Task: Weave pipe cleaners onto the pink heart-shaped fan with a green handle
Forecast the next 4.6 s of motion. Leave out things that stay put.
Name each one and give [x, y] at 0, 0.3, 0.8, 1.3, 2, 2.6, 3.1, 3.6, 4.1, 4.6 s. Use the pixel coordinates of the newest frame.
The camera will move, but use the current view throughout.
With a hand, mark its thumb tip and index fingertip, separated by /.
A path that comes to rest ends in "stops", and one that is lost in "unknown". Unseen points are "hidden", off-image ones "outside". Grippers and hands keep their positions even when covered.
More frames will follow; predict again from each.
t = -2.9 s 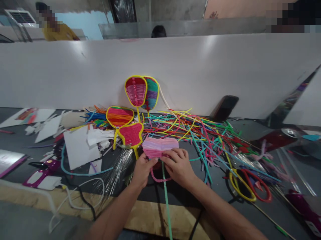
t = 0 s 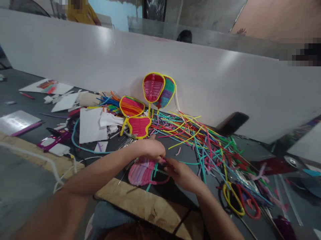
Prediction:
pink heart-shaped pipe cleaner fan with green handle: [148, 171] [148, 161] [154, 168] [180, 139] [162, 142] [164, 144] [164, 144] [165, 146] stops
left hand: [158, 161]/[156, 162] [157, 152]/[155, 155] [172, 156]/[169, 157] unknown
right hand: [167, 168]/[162, 161] [189, 157]/[183, 150] [162, 166]/[162, 170] [180, 146]/[179, 151] [178, 148]/[177, 146] [177, 149]/[176, 152] [173, 152]/[174, 155] [176, 151]/[175, 154] [173, 152]/[173, 153] [172, 156]/[172, 152]

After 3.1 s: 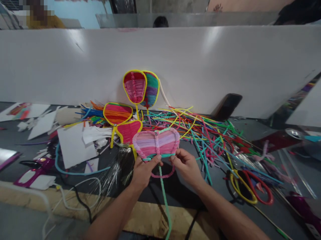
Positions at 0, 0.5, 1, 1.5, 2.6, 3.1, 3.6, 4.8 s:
pink heart-shaped pipe cleaner fan with green handle: [158, 150] [160, 151] [161, 152] [162, 152] [164, 152] [165, 153] [162, 151] [158, 148]
left hand: [161, 155]/[158, 159] [164, 160]/[163, 161] [163, 158]/[163, 159] [163, 158]/[163, 159] [164, 160]/[163, 153] [167, 161]/[165, 156] [165, 158]/[163, 152] [159, 154]/[157, 151]
right hand: [170, 157]/[172, 159] [173, 154]/[173, 158] [170, 157]/[170, 157] [170, 160]/[169, 156] [167, 158]/[168, 155] [167, 159]/[167, 160] [169, 158]/[167, 155] [174, 153]/[174, 150]

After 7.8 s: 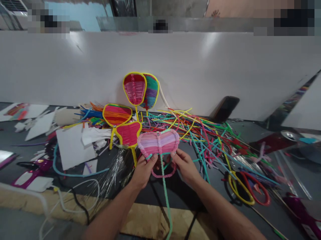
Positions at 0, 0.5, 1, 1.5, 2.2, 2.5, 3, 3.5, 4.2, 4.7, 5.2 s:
pink heart-shaped pipe cleaner fan with green handle: [160, 149] [161, 150] [173, 138] [164, 140] [161, 151] [159, 153] [155, 151] [152, 150] [155, 150] [156, 151] [153, 150]
left hand: [158, 154]/[159, 154] [158, 155]/[159, 152] [168, 169]/[163, 150] [163, 163]/[156, 149] [160, 159]/[160, 147] [160, 160]/[158, 153] [155, 156]/[152, 154] [154, 154]/[151, 153] [157, 155]/[155, 151] [161, 157]/[157, 152] [157, 155]/[155, 155]
right hand: [170, 154]/[168, 155] [171, 151]/[169, 156] [180, 150]/[178, 146] [195, 146]/[195, 140] [172, 155]/[167, 160] [168, 158]/[165, 163] [170, 158]/[168, 160] [169, 156]/[166, 154] [168, 157]/[169, 151] [166, 161]/[166, 156] [169, 155]/[168, 156]

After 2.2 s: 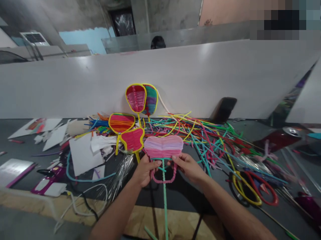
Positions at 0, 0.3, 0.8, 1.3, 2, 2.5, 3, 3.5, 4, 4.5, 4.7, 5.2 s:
pink heart-shaped pipe cleaner fan with green handle: [163, 153] [161, 156] [157, 154] [154, 152] [157, 153] [158, 154] [156, 153] [156, 153] [153, 152] [155, 153] [156, 153] [161, 156]
left hand: [162, 161]/[161, 150] [162, 162]/[161, 156] [157, 158]/[155, 157] [156, 157]/[154, 156] [159, 157]/[157, 154] [163, 159]/[160, 154] [159, 157]/[157, 158] [158, 158]/[155, 156] [156, 156]/[152, 155] [159, 158]/[156, 157] [158, 158]/[156, 157] [161, 159]/[159, 157]
right hand: [173, 156]/[169, 161] [170, 159]/[167, 165] [171, 160]/[170, 162] [171, 157]/[168, 157] [169, 158]/[171, 153] [169, 164]/[169, 158] [171, 157]/[170, 158] [172, 157]/[172, 155] [176, 152]/[175, 147] [172, 157]/[169, 158] [174, 154]/[170, 158] [179, 148]/[175, 148]

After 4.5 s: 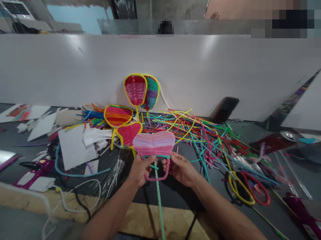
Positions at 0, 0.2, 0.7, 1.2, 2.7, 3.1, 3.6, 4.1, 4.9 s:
pink heart-shaped pipe cleaner fan with green handle: [154, 150] [155, 151] [160, 154] [162, 158] [163, 152] [160, 150] stops
left hand: [158, 156]/[154, 154] [157, 156]/[154, 155] [159, 157]/[157, 154] [146, 145]/[149, 142] [153, 149]/[153, 147] [149, 147]/[148, 147] [149, 148]/[149, 149] [150, 149]/[150, 148] [148, 149]/[148, 150]
right hand: [172, 156]/[167, 156] [173, 153]/[168, 156] [179, 146]/[174, 146] [179, 146]/[177, 145] [184, 143]/[179, 148] [174, 155]/[171, 152] [175, 152]/[172, 149] [175, 151]/[172, 150] [172, 159]/[170, 155]

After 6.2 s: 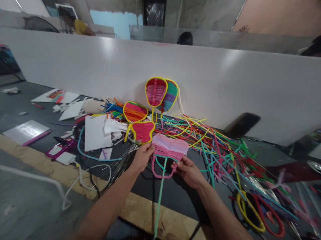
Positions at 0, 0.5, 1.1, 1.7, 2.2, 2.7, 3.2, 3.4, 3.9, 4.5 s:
left hand: [157, 146]/[159, 148] [154, 142]/[155, 146] [161, 151]/[158, 152] [162, 151]/[160, 154] [162, 149]/[161, 155] [161, 150]/[159, 155] [163, 151]/[161, 151] stops
right hand: [177, 162]/[177, 159] [177, 162]/[177, 159] [179, 160]/[180, 157] [182, 158]/[182, 156] [182, 158]/[183, 156] [180, 159]/[181, 157] [181, 159]/[180, 159] [181, 160]/[180, 160] [182, 157]/[180, 155] [184, 155]/[182, 153]

